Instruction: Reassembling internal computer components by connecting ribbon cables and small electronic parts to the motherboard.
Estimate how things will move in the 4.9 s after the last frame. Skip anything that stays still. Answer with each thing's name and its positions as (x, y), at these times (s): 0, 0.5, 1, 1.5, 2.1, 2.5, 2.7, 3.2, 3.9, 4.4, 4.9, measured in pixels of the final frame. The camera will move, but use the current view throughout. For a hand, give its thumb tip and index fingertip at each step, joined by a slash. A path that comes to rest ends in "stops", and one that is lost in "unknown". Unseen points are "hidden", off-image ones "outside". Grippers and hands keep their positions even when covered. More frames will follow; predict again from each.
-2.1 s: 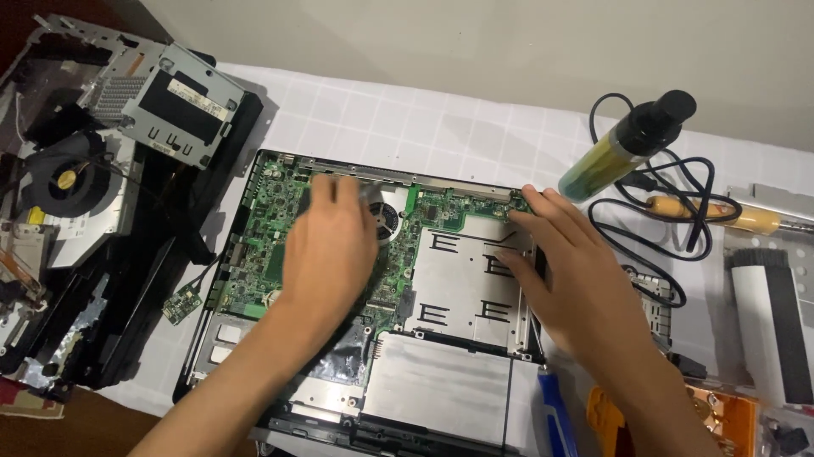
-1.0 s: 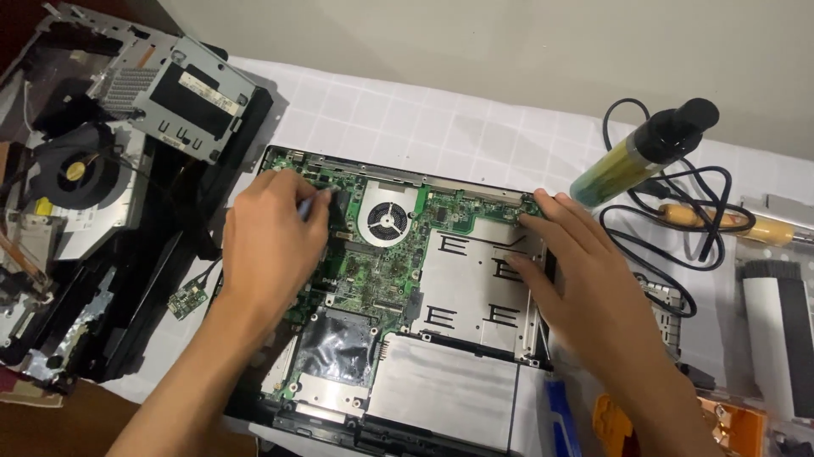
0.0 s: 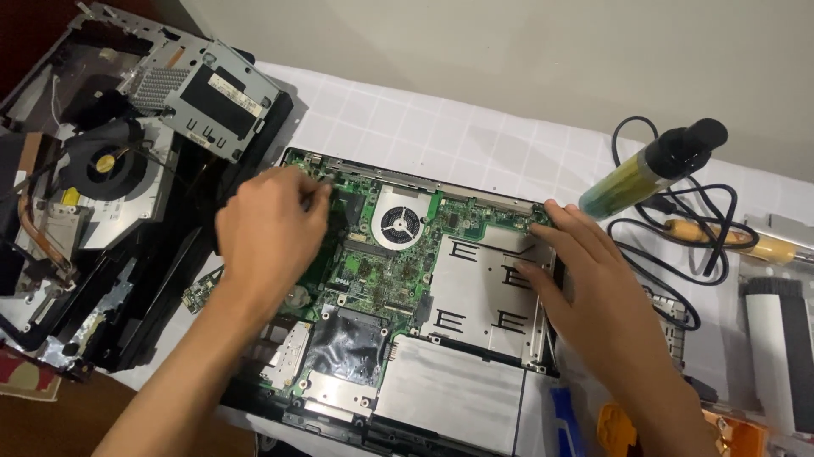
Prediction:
small light-blue cleaning brush: (308, 201) hidden hidden hidden hidden hidden hidden hidden (234, 276) (302, 291) (350, 288)
left hand: (323, 186)/(312, 199) (320, 180)/(308, 189) (276, 171)/(273, 175) (251, 193)/(276, 185) (234, 203)/(248, 213) (213, 237)/(224, 262) (179, 259)/(201, 277) (188, 249)/(200, 276) (251, 286)/(251, 295) (311, 288)/(319, 267) (354, 307)/(353, 274)

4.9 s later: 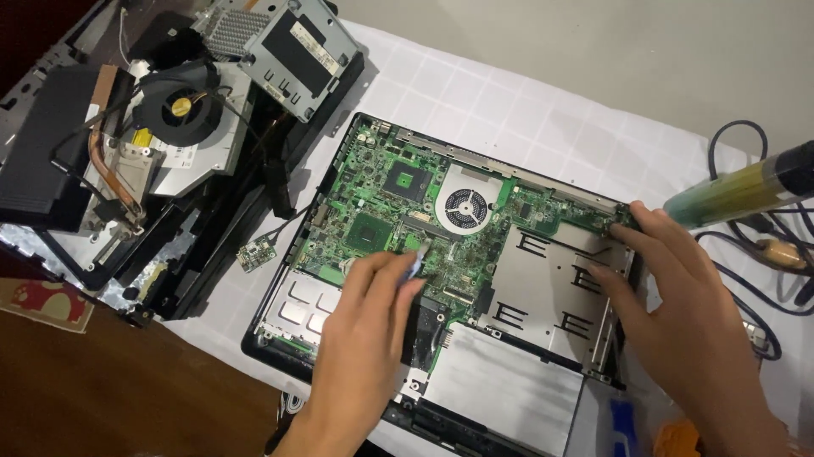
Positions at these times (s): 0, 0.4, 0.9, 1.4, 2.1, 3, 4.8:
small light-blue cleaning brush: (412, 269) (429, 277) (470, 333) (487, 349) (523, 326) hidden (364, 286)
left hand: (415, 290)/(416, 255) (415, 288)/(428, 263) (444, 315)/(470, 314) (463, 314)/(489, 326) (522, 344)/(530, 313) (435, 303)/(435, 283) (379, 291)/(384, 260)
right hand: (599, 277)/(614, 231) (597, 277)/(612, 232) (560, 336)/(553, 312) (573, 348)/(559, 330) (547, 333)/(544, 315) (614, 305)/(604, 309) unknown

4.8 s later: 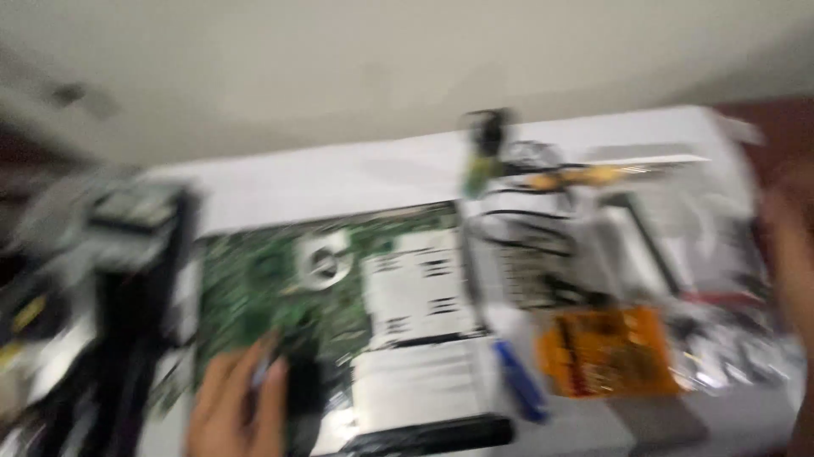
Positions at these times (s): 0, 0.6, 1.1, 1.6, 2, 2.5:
small light-blue cleaning brush: (262, 368) (233, 307) hidden hidden hidden hidden
left hand: (278, 365)/(271, 338) (237, 319)/(242, 297) (221, 317)/(255, 287) (227, 317)/(259, 288) (247, 307)/(259, 272) (277, 264)/(276, 243)

